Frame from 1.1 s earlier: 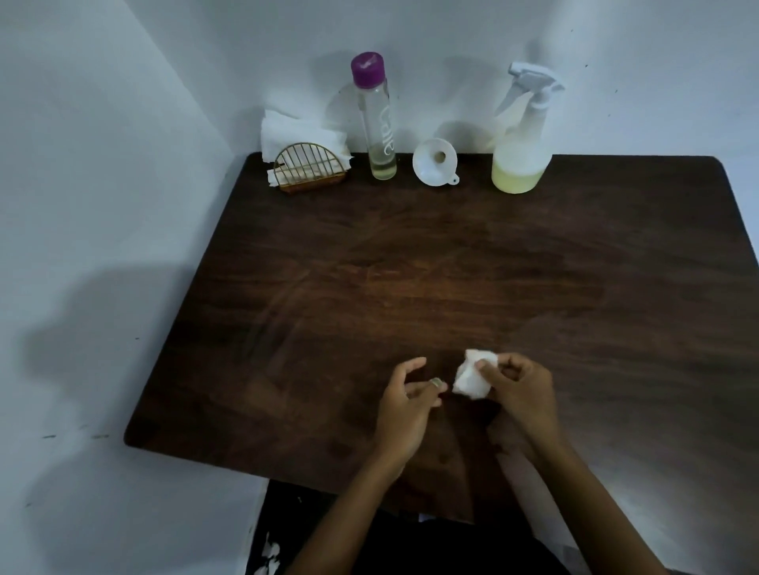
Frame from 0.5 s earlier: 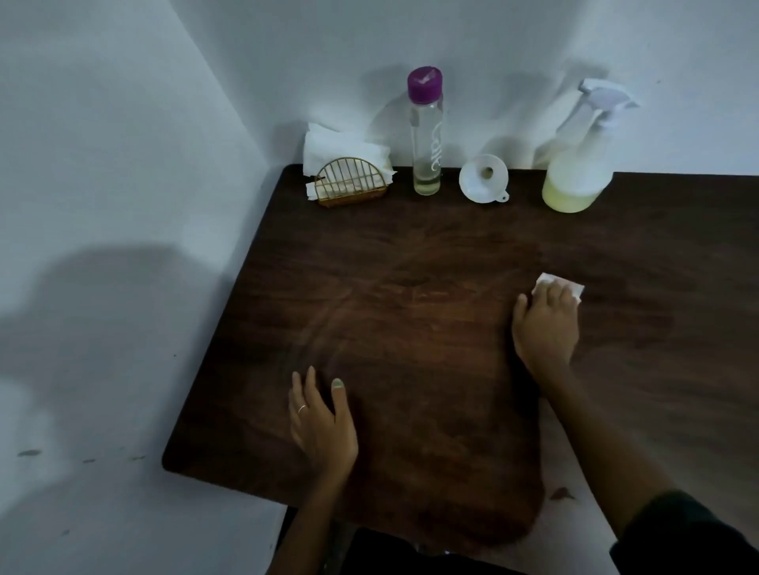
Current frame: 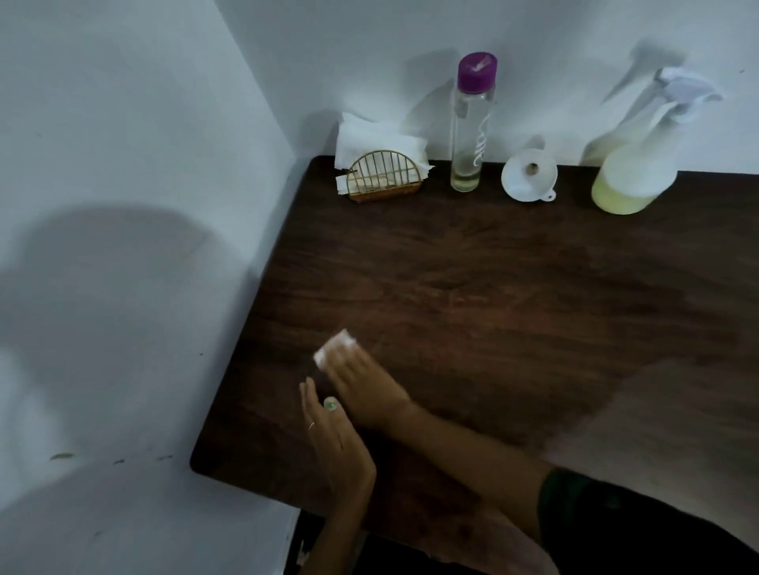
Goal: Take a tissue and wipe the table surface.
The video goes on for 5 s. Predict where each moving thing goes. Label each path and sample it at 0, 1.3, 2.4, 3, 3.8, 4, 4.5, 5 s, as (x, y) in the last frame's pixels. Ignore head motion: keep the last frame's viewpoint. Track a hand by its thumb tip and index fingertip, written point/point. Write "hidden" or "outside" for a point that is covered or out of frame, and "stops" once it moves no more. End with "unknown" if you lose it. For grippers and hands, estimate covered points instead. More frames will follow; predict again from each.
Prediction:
folded white tissue: (336, 350) (619, 256) (498, 448) (703, 345) (623, 418) (506, 514) (556, 549) outside
left hand: (324, 398)/(304, 380) (363, 410)/(341, 392) (429, 439)/(385, 407) (476, 455)/(424, 411) (470, 491)/(433, 450) (466, 506)/(438, 466) (544, 529)/(553, 515) outside
right hand: (332, 407)/(326, 356) (587, 275)/(603, 252) (493, 515)/(483, 455) (664, 368)/(653, 347) (590, 455)/(597, 430) (508, 548)/(494, 503) (561, 551)/(563, 547) outside

